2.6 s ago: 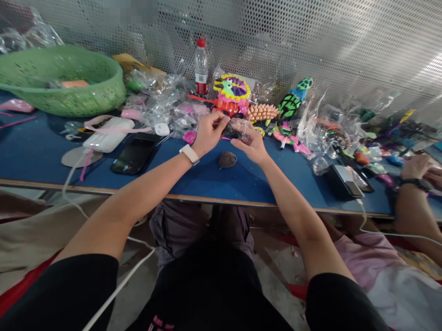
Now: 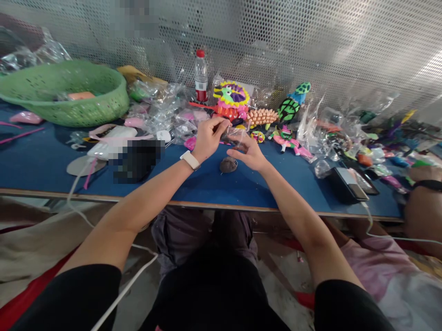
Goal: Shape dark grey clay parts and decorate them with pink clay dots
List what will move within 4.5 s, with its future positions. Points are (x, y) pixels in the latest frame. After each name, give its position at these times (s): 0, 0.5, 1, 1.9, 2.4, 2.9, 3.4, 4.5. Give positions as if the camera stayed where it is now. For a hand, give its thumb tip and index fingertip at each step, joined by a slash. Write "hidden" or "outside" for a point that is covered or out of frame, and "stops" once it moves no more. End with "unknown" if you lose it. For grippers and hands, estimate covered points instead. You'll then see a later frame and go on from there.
small dark clay piece: (229, 136) (228, 135) (229, 137) (231, 136) (231, 136) (233, 137) (241, 141) (239, 142)
right hand: (226, 154)/(221, 139) (223, 152)/(221, 128) (226, 152)/(222, 135) (228, 147)/(224, 129) (228, 146)/(222, 130) (227, 146)/(221, 131) (226, 143)/(225, 137) (224, 140)/(223, 136)

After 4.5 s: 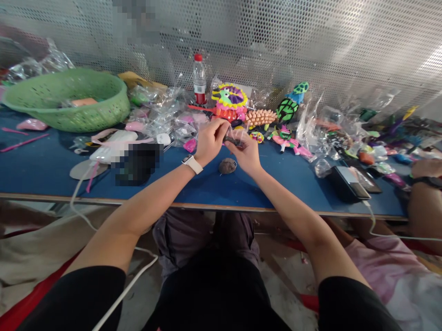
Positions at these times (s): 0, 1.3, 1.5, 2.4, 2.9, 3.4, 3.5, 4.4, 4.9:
dark grey clay lump: (227, 166) (227, 166) (227, 166) (227, 166) (227, 166) (231, 163) (233, 162) (235, 143) (234, 136)
clear plastic clay bag: (234, 136) (224, 127) (216, 121) hidden hidden hidden hidden hidden hidden
small dark clay piece: (238, 143) (237, 141) (248, 132) (241, 135) (243, 136) (257, 131) (258, 129) (259, 130) (249, 137)
left hand: (229, 123)/(229, 130) (214, 108)/(209, 125) (205, 104)/(200, 122) (239, 145)/(243, 128) (240, 145)/(245, 130) (233, 171)/(233, 159) (237, 168)/(236, 157) (238, 139)/(234, 136) (237, 139)/(233, 133)
right hand: (223, 142)/(222, 137) (228, 149)/(230, 142) (242, 131)/(244, 138) (236, 135)/(234, 135) (234, 134)/(232, 132) (243, 129)/(248, 127) (245, 127)/(247, 125) (252, 121)/(245, 122) (234, 134)/(238, 136)

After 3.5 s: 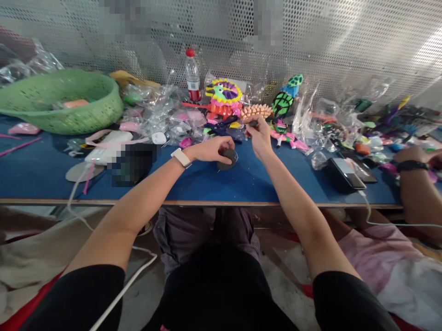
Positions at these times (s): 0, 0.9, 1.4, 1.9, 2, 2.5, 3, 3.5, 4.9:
dark grey clay lump: (229, 158) (231, 139) (229, 132) (228, 134) (228, 134) (229, 135) (228, 138) (232, 139) (233, 135)
small dark clay piece: (253, 124) (254, 126) (245, 132) (243, 134) (243, 134) (243, 135) (246, 127) hidden hidden
left hand: (234, 164)/(232, 153) (233, 135)/(229, 132) (233, 135)/(228, 130) (229, 128)/(224, 127) (228, 128)/(224, 128) (233, 130)/(227, 132) (235, 136)/(229, 138) (238, 140)/(229, 142) (232, 127)/(228, 130)
right hand: (239, 122)/(242, 121) (247, 116)/(240, 118) (229, 130)/(233, 132) (226, 133)/(232, 137) (225, 134)/(232, 138) (225, 134)/(232, 136) (233, 126)/(236, 114) (228, 134)/(231, 130) (234, 126)/(232, 123)

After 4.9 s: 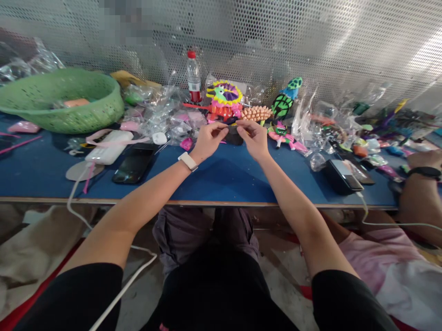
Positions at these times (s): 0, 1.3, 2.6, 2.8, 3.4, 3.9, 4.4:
left hand: (232, 128)/(229, 131) (231, 129)/(230, 123) (229, 131)/(233, 130) (231, 132)/(234, 130) (231, 132)/(233, 132) (229, 132)/(234, 127) (228, 129)/(231, 120)
right hand: (235, 127)/(233, 124) (230, 130)/(231, 127) (227, 134)/(228, 132) (227, 136)/(228, 133) (226, 138)/(232, 132) (228, 135)/(233, 129) (236, 127)/(234, 123)

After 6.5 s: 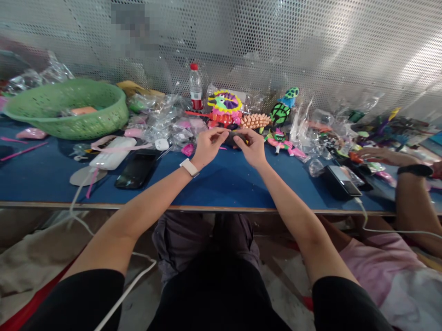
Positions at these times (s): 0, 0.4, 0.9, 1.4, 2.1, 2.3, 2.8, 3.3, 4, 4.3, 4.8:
left hand: (229, 132)/(230, 133) (231, 135)/(235, 129) (232, 139)/(228, 128) (229, 130)/(229, 134) (227, 132)/(225, 135) (228, 132)/(227, 134) (233, 136)/(230, 138) (238, 140)/(231, 143) (242, 143)/(233, 148) (240, 140)/(233, 145) (235, 135)/(236, 131)

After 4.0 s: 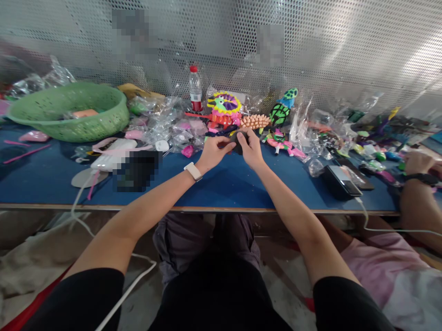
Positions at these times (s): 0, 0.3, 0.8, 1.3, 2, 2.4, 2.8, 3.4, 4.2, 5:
dark grey clay lump: (237, 144) (237, 143) (238, 142) (242, 140) (246, 139) (248, 138) (250, 135) (249, 135) (229, 134) (221, 136)
left hand: (241, 143)/(233, 149) (240, 141)/(233, 146) (235, 136)/(236, 132) (243, 156)/(243, 131) (243, 158)/(245, 133) (242, 160)/(246, 133) (242, 161)/(246, 134) (241, 157)/(246, 135) (235, 140)/(231, 143) (231, 139)/(225, 134)
right hand: (237, 131)/(235, 136) (235, 133)/(234, 136) (235, 132)/(234, 134) (241, 130)/(241, 128) (246, 126)/(244, 126) (246, 127)/(246, 125) (243, 129)/(247, 123) (240, 128)/(245, 123) (233, 134)/(231, 132) (228, 138)/(229, 136)

